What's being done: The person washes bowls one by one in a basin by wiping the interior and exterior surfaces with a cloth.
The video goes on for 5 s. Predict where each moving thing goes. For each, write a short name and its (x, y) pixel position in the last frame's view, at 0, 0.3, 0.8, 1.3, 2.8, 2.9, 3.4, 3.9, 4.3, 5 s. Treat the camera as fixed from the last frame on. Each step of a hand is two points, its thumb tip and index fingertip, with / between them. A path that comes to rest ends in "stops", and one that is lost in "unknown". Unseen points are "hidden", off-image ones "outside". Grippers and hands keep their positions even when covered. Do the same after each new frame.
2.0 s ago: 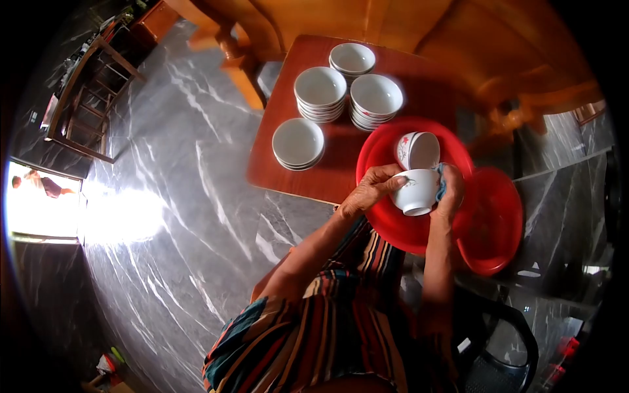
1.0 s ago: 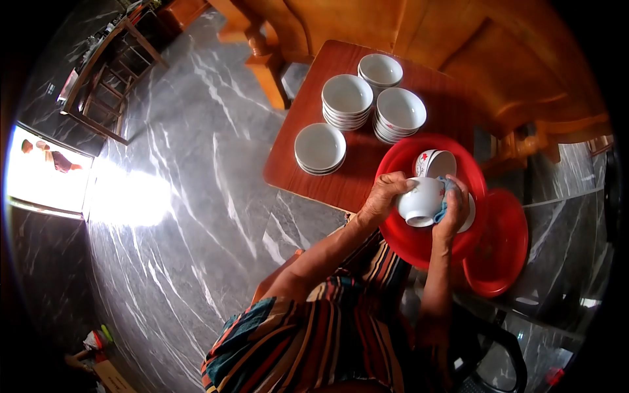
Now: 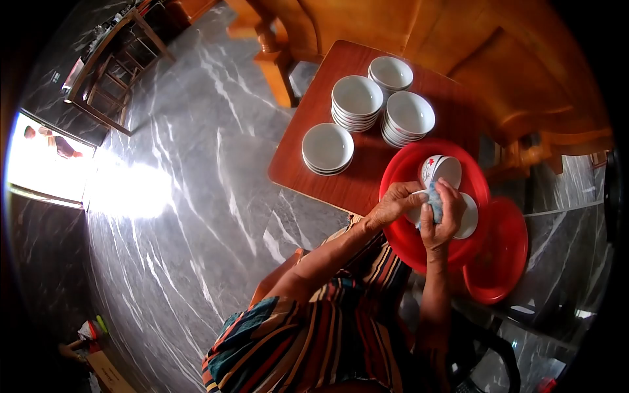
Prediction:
blue cloth: (434, 201) (443, 203) (455, 213) (444, 203) (450, 205) (445, 204) (439, 207) (453, 212) (452, 207) (444, 200)
left hand: (425, 198)/(426, 200) (425, 195)/(423, 203) (418, 184)/(411, 196) (424, 193)/(421, 199) (430, 212)/(433, 204) (429, 212)/(432, 205) (427, 211)/(431, 206) (420, 197)/(422, 196) (418, 192)/(421, 191) (427, 195)/(429, 197)
right hand: (431, 202)/(443, 183) (442, 202)/(447, 183) (463, 198)/(452, 185) (454, 205)/(454, 183) (466, 200)/(462, 186) (453, 202)/(455, 185) (435, 205)/(442, 187) (464, 198)/(453, 191) (468, 198)/(456, 189) (446, 202)/(453, 182)

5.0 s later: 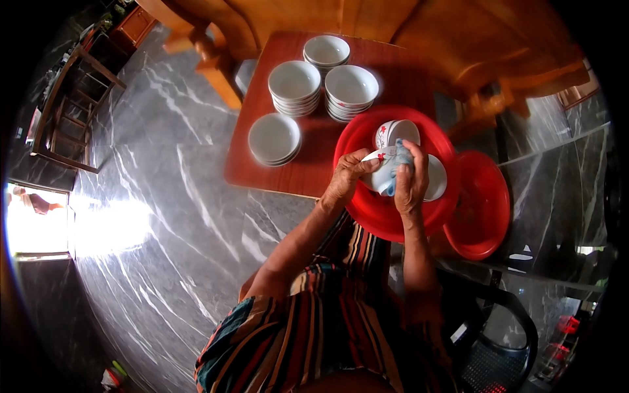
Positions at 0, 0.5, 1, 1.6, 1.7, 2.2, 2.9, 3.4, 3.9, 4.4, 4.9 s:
white bowl with red flowers: (381, 170) (383, 161) (394, 173) (377, 178) (375, 177) (385, 177) (387, 167) (391, 180) (380, 180) (382, 177) (384, 172)
blue cloth: (397, 163) (409, 165) (424, 170) (391, 171) (390, 170) (410, 172) (419, 173) (416, 170) (396, 173) (414, 172) (422, 175)
left hand: (378, 162)/(380, 164) (368, 151)/(373, 152) (373, 163)/(380, 157) (381, 167)/(383, 167) (379, 164)/(381, 169) (375, 159)/(374, 168) (364, 154)/(368, 158) (383, 174)/(385, 168) (384, 178)/(384, 173) (373, 163)/(373, 166) (361, 157)/(364, 160)
right hand: (399, 165)/(404, 143) (419, 155)/(413, 141) (430, 158)/(418, 152) (394, 168)/(398, 146) (388, 169)/(393, 147) (420, 158)/(410, 152) (427, 154)/(416, 150) (423, 155)/(418, 153) (395, 166)/(396, 149) (418, 162)/(408, 154) (423, 158)/(413, 156)

